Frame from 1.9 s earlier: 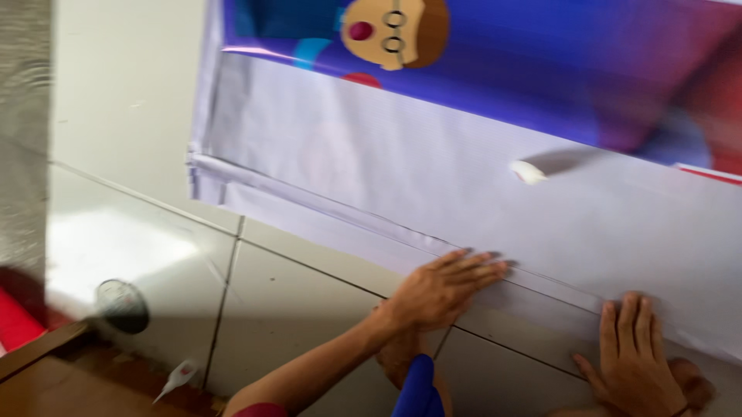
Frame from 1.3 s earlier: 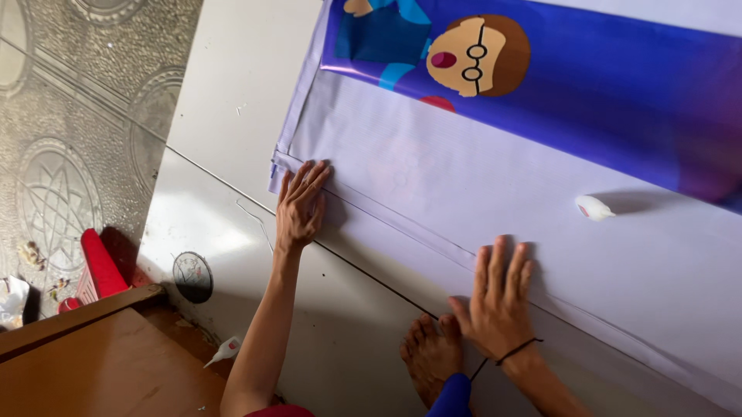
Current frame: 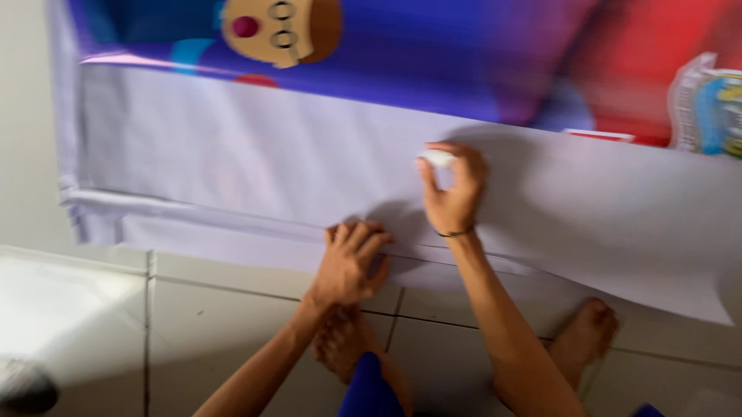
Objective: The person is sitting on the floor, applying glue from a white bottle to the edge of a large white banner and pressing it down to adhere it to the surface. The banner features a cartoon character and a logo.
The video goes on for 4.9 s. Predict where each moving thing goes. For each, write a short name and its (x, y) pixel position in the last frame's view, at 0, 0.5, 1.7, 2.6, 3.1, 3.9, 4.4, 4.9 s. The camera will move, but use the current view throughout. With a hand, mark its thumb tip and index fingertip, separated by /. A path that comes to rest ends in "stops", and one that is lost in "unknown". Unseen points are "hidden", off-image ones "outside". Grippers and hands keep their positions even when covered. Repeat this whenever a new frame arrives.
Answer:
white glue bottle: (437, 159) outside (735, 346) stops
printed banner with white back: (441, 185) (427, 185) (659, 200) (602, 201) (605, 200) (664, 207) (647, 209) (559, 201)
left hand: (387, 267)/(392, 249) (510, 300)/(523, 281) (562, 290)/(570, 265) (598, 278)/(610, 248) (611, 281)/(612, 246) (613, 281)/(616, 246) (612, 299)/(636, 272) (672, 341)/(677, 300)
right hand: (421, 167)/(443, 148) (720, 380)/(723, 352) (698, 359)/(731, 367) (661, 289)/(672, 289) (668, 289)/(687, 286) (614, 334)/(638, 289) (629, 323)/(688, 293) (631, 321)/(686, 293)

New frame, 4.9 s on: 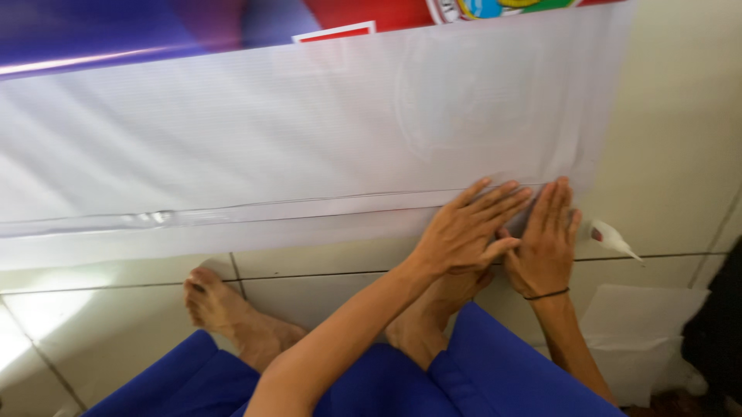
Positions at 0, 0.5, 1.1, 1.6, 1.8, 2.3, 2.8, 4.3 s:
white glue bottle: (611, 237) (611, 237) (611, 237) (615, 240) (601, 223) (425, 190) (380, 200) (528, 208)
printed banner with white back: (261, 130) (272, 129) (276, 121) (270, 125) (272, 127) (272, 124) (281, 125) (277, 127)
left hand: (520, 250)/(530, 203) (371, 252)/(391, 213) (505, 211)/(526, 186) (379, 223)/(384, 205) (330, 213)/(337, 211) (331, 217)/(331, 223) (326, 222)/(325, 229) (326, 224)/(329, 223)
right hand: (500, 233)/(552, 192) (499, 235)/(555, 192) (514, 227)/(558, 193) (598, 231)/(624, 232) (584, 212)/(595, 202) (422, 206)/(410, 172) (390, 212)/(376, 198) (530, 216)/(533, 208)

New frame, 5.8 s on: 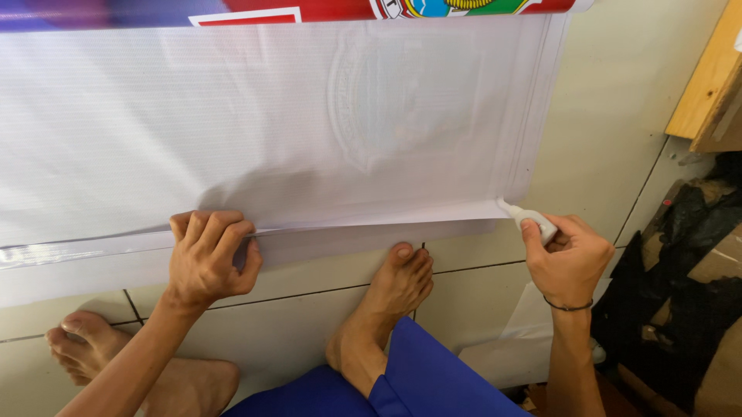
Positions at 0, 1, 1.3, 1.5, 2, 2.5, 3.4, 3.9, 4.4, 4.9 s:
white glue bottle: (532, 222) (580, 204) stops
printed banner with white back: (168, 127) (166, 121) (175, 121) (182, 121) (180, 120) (178, 124) (168, 121) (160, 118) stops
left hand: (250, 245)/(250, 239) (237, 230)/(233, 208) (182, 225)/(173, 191) (150, 212)/(136, 178) (155, 213)/(141, 180) (157, 213)/(142, 181) (153, 214)/(139, 189) (159, 214)/(143, 187) stops
right hand: (529, 225)/(534, 224) (560, 218)/(586, 214) (339, 292)/(335, 259) (241, 310)/(204, 268) (306, 307)/(270, 247) (370, 294)/(346, 234) (473, 261)/(482, 210) (456, 262)/(491, 209) (441, 239)/(485, 200) (408, 241)/(454, 199)

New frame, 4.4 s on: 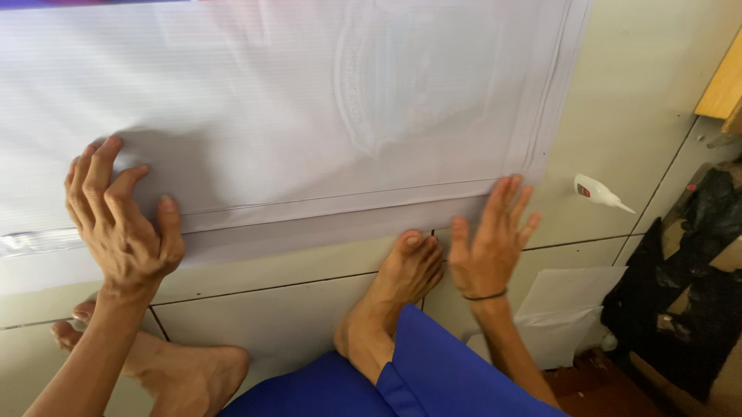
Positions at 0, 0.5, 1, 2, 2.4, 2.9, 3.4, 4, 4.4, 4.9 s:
left hand: (162, 203)/(144, 179) (162, 201)/(143, 177) (159, 202)/(139, 179) (157, 200)/(138, 177) (191, 218)/(181, 184) (417, 224)/(450, 176) (268, 246)/(288, 201) (435, 145)/(455, 91) (327, 143)/(309, 83) (450, 222)/(486, 186)
right hand: (451, 230)/(497, 190) (417, 232)/(466, 189) (545, 238)/(453, 212) (570, 237)/(489, 191) (466, 224)/(495, 180) (451, 220)/(491, 174) (296, 281)/(309, 205) (439, 165)/(501, 133) (338, 193)/(352, 131) (462, 211)/(511, 176)

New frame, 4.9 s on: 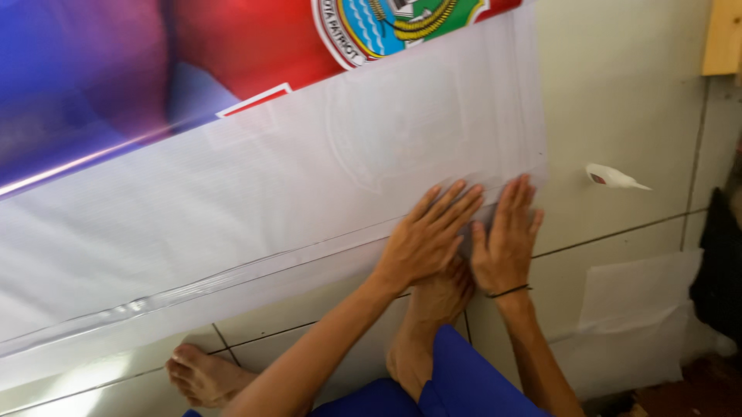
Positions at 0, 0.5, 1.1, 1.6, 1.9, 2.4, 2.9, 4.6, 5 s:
printed banner with white back: (220, 197) (220, 197) (220, 197) (220, 197) (220, 197) (220, 197) (222, 203) (255, 189) (256, 196)
left hand: (463, 239)/(484, 201) (404, 255)/(420, 219) (445, 255)/(460, 216) (434, 255)/(449, 217) (432, 254)/(449, 216) (404, 239)/(404, 224) (321, 269)/(301, 245) (146, 323)/(129, 306) (185, 317)/(170, 307)
right hand: (477, 228)/(511, 187) (470, 249)/(483, 208) (499, 234)/(523, 195) (485, 228)/(511, 187) (447, 255)/(471, 210) (482, 220)/(486, 202) (495, 210)/(510, 181) unknown

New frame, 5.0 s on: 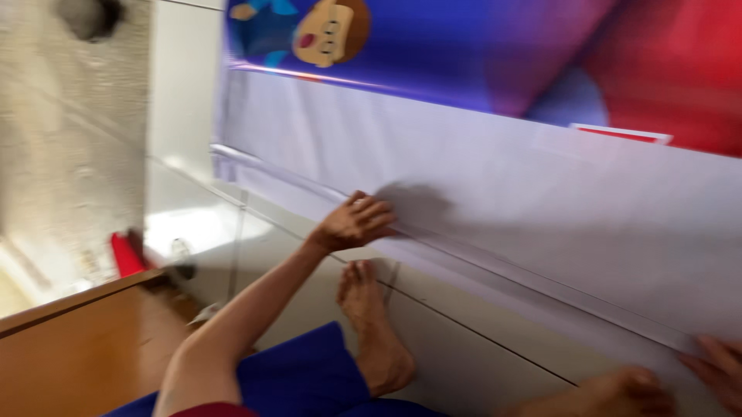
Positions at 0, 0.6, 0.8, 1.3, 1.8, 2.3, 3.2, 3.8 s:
printed banner with white back: (504, 191) (503, 184) (500, 184) (495, 181) (518, 148) (522, 109) (513, 179) (513, 179)
left hand: (397, 239)/(395, 225) (394, 213)/(391, 215) (391, 214)/(390, 214) (382, 220)/(393, 214) (414, 107)/(368, 105) (472, 58)/(448, 59) (631, 368)/(685, 339) outside
right hand: (690, 375)/(669, 349) outside outside outside outside outside (694, 396)/(710, 354) outside

